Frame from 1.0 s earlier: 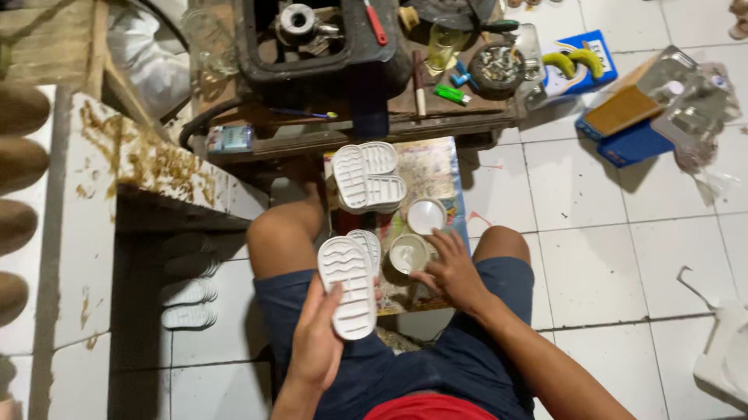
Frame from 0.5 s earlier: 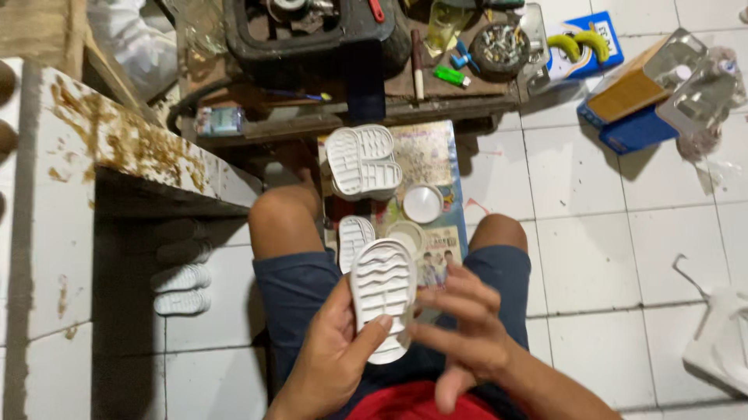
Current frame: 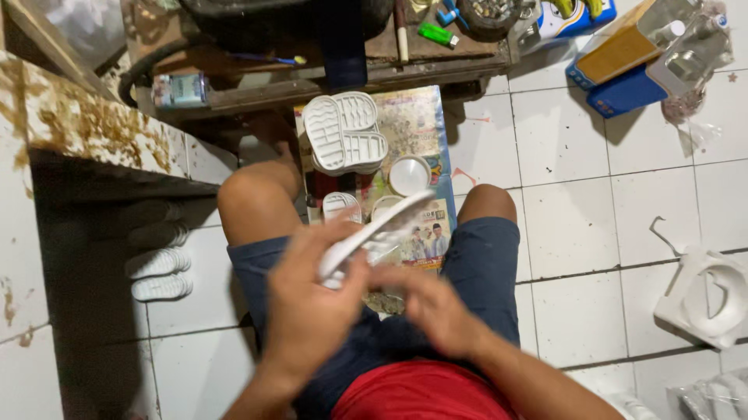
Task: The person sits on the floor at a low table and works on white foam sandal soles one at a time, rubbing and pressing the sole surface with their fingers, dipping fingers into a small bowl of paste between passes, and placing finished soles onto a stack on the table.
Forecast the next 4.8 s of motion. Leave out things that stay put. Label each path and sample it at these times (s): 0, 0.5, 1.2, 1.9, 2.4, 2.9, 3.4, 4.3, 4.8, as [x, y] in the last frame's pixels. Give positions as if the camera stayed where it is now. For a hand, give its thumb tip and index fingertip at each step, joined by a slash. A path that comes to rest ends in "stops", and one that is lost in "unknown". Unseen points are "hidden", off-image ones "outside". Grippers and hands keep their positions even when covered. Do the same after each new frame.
white foam sandal sole: [374, 237] [321, 262] [376, 267] [310, 244] [349, 264] [348, 264] [353, 268] [388, 194] [359, 126]
left hand: [355, 258]/[349, 211] [325, 273]/[316, 238] [378, 287]/[372, 238] [342, 260]/[303, 212] [321, 256]/[362, 233] [329, 253]/[355, 221] [328, 270]/[340, 221] [368, 223]/[368, 191] [358, 240]/[334, 199]
right hand: [407, 305]/[372, 281] [401, 248]/[411, 232] [423, 345]/[404, 273] [382, 347]/[366, 277] [367, 371]/[354, 285] [357, 367]/[347, 284] [373, 353]/[376, 271] [389, 242]/[438, 182] [366, 200]/[391, 152]

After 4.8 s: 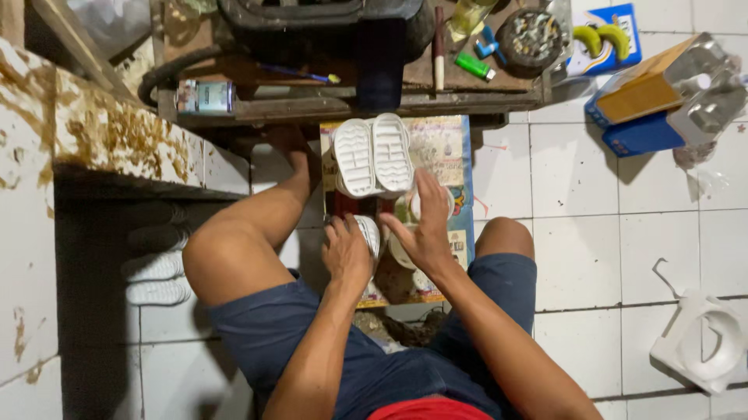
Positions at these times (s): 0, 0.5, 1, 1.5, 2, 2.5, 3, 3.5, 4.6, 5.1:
white foam sandal sole: [365, 239] [360, 281] [416, 341] [493, 360] [508, 336] [349, 333] [437, 377] [491, 362] [458, 363] [378, 310]
left hand: [368, 259]/[348, 215] [343, 267]/[356, 253] [392, 328]/[390, 283] [421, 334]/[419, 283] [410, 314]/[410, 270] [326, 296]/[333, 264] [402, 361]/[399, 290] [413, 331]/[407, 268] [382, 292]/[402, 252] [320, 270]/[348, 235]
right hand: [384, 222]/[416, 177] [398, 259]/[407, 236] [448, 318]/[439, 282] [458, 383]/[447, 294] [415, 397]/[389, 325] [405, 268]/[410, 239] outside/[418, 333] [447, 388]/[437, 309] [390, 360]/[414, 258] [367, 414]/[367, 323]

